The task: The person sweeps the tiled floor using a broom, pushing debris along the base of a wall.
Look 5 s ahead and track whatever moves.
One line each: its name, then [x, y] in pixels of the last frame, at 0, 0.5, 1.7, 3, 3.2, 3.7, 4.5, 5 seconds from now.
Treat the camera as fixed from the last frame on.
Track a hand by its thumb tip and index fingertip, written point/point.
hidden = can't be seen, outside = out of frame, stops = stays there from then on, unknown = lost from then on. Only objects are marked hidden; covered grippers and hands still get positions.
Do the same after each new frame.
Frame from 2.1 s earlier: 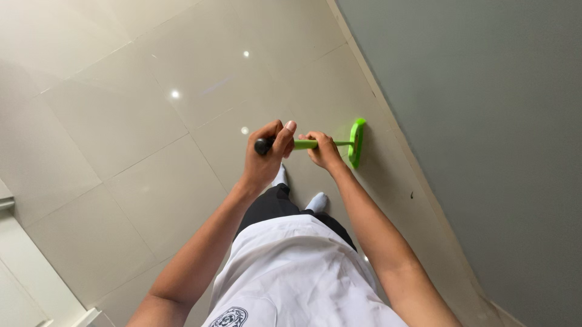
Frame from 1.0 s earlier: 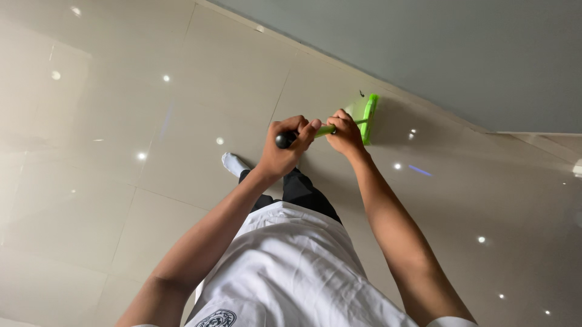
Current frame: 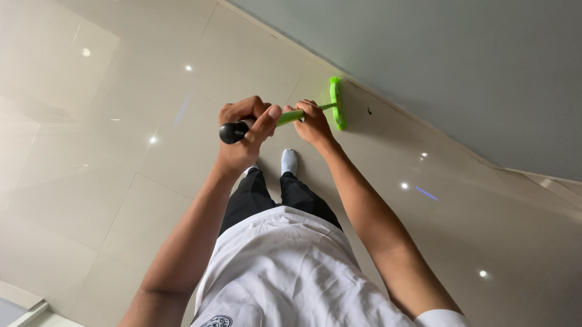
green broom with black handle tip: [294, 115] [332, 127] [215, 95] outside outside outside outside outside
left hand: [276, 108]/[259, 131] [315, 119]/[298, 139] [156, 82]/[153, 111] outside outside outside outside outside
right hand: [285, 107]/[300, 117] [331, 119]/[338, 129] [228, 96]/[243, 105] [117, 31]/[134, 32] [126, 26]/[135, 21] outside outside outside

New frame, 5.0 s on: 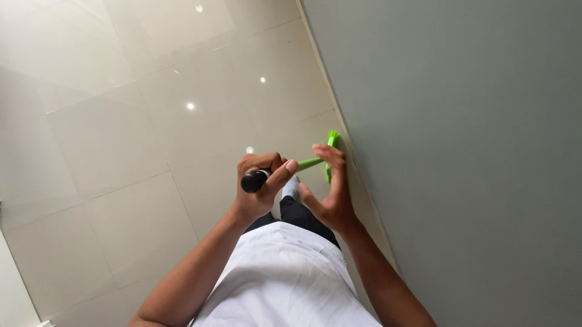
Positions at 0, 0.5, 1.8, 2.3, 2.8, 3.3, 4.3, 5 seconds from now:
green broom with black handle tip: [303, 165] [320, 174] [249, 105] [205, 45] [247, 76] [234, 7] [271, 11] [245, 107]
left hand: [294, 161]/[269, 183] [312, 151]/[287, 167] [210, 51]/[189, 63] outside/[86, 4] [199, 4]/[178, 23] outside outside [250, 42]/[233, 34]
right hand: [301, 187]/[317, 160] [317, 169]/[322, 180] [265, 123]/[269, 134] [231, 66]/[237, 78] [266, 107]/[268, 109] [254, 47]/[260, 49] [275, 45]/[274, 57] [248, 124]/[250, 131]

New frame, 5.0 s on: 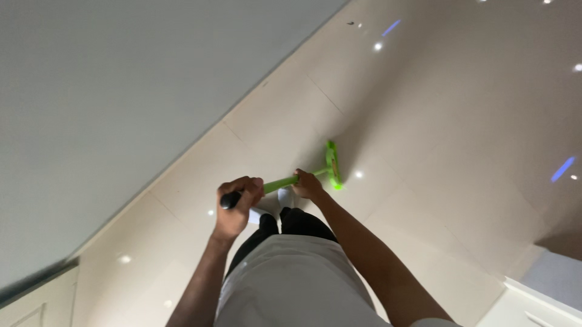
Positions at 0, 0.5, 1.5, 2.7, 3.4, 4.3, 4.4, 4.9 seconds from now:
green broom with black handle tip: [287, 181] [300, 156] [322, 163] [394, 83] [333, 22] outside outside outside
left hand: [253, 184]/[254, 202] [291, 170]/[294, 189] [350, 186]/[349, 212] [429, 73]/[420, 96] outside/[356, 12] outside outside outside
right hand: [288, 181]/[293, 177] [291, 157]/[297, 157] [302, 162]/[311, 160] [372, 99]/[371, 96] [312, 50]/[319, 54] outside outside outside

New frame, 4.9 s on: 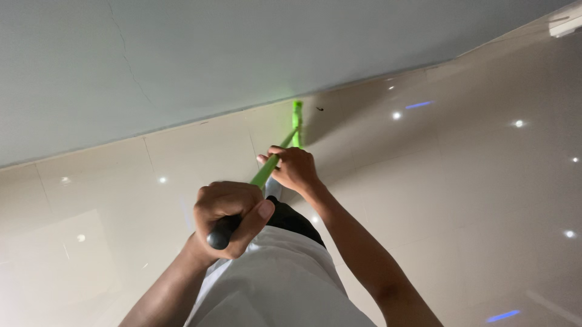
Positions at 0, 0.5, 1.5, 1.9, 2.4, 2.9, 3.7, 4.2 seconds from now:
green broom with black handle tip: [270, 165] [267, 162] [232, 198] [160, 236] [205, 222] [128, 267] [175, 232] [163, 236]
left hand: [264, 202]/[236, 226] [230, 175]/[233, 192] [183, 226]/[179, 252] [106, 291]/[99, 317] [150, 268]/[148, 288] outside [121, 281]/[123, 308] [113, 308]/outside
right hand: [259, 159]/[274, 165] [266, 157]/[277, 165] [237, 181]/[250, 189] [172, 219]/[191, 215] [218, 203]/[233, 200] [145, 241]/[163, 234] [190, 214]/[206, 212] [182, 216]/[198, 208]

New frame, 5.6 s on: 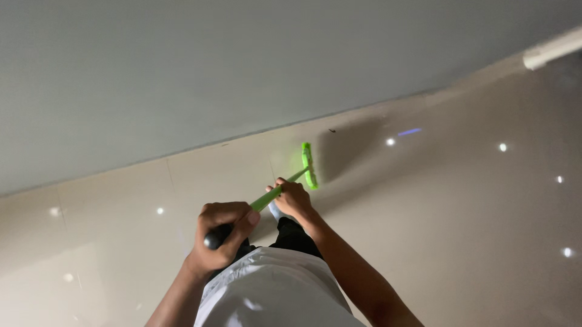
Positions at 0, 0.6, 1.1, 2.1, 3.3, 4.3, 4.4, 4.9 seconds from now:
green broom with black handle tip: [272, 194] [240, 197] [254, 207] [236, 245] outside outside outside outside
left hand: [252, 214]/[239, 235] [237, 224]/[223, 239] [240, 249]/[212, 264] [235, 295]/[206, 323] outside outside outside outside
right hand: [268, 189]/[277, 194] [234, 190]/[243, 189] [252, 198]/[262, 200] [233, 237]/[246, 232] [27, 324]/[49, 309] [34, 282]/[36, 273] [26, 279]/[24, 272] [57, 261]/[67, 251]

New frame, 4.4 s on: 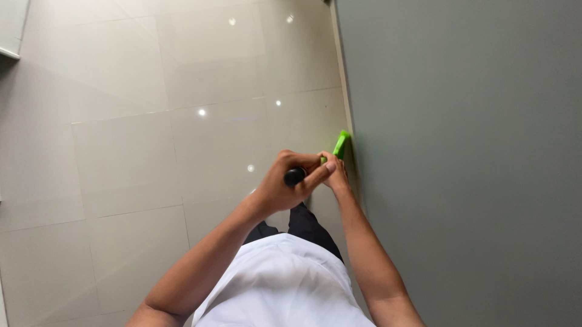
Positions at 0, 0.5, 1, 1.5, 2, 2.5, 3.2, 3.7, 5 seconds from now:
green broom with black handle tip: [322, 162] [339, 187] [329, 150] [319, 131] [271, 75] [253, 62] [244, 37] [272, 12] outside
left hand: [331, 163]/[309, 182] [359, 158]/[328, 177] [339, 137]/[325, 162] [312, 78]/[286, 105] [242, 31]/[226, 55] [206, 5]/[182, 23] outside outside outside
right hand: [314, 166]/[318, 160] [324, 189]/[330, 195] [313, 156]/[318, 157] [312, 149]/[317, 150] [275, 96]/[281, 98] [265, 90]/[274, 96] [257, 66]/[265, 70] [279, 55]/[290, 61] [243, 11]/[253, 19]

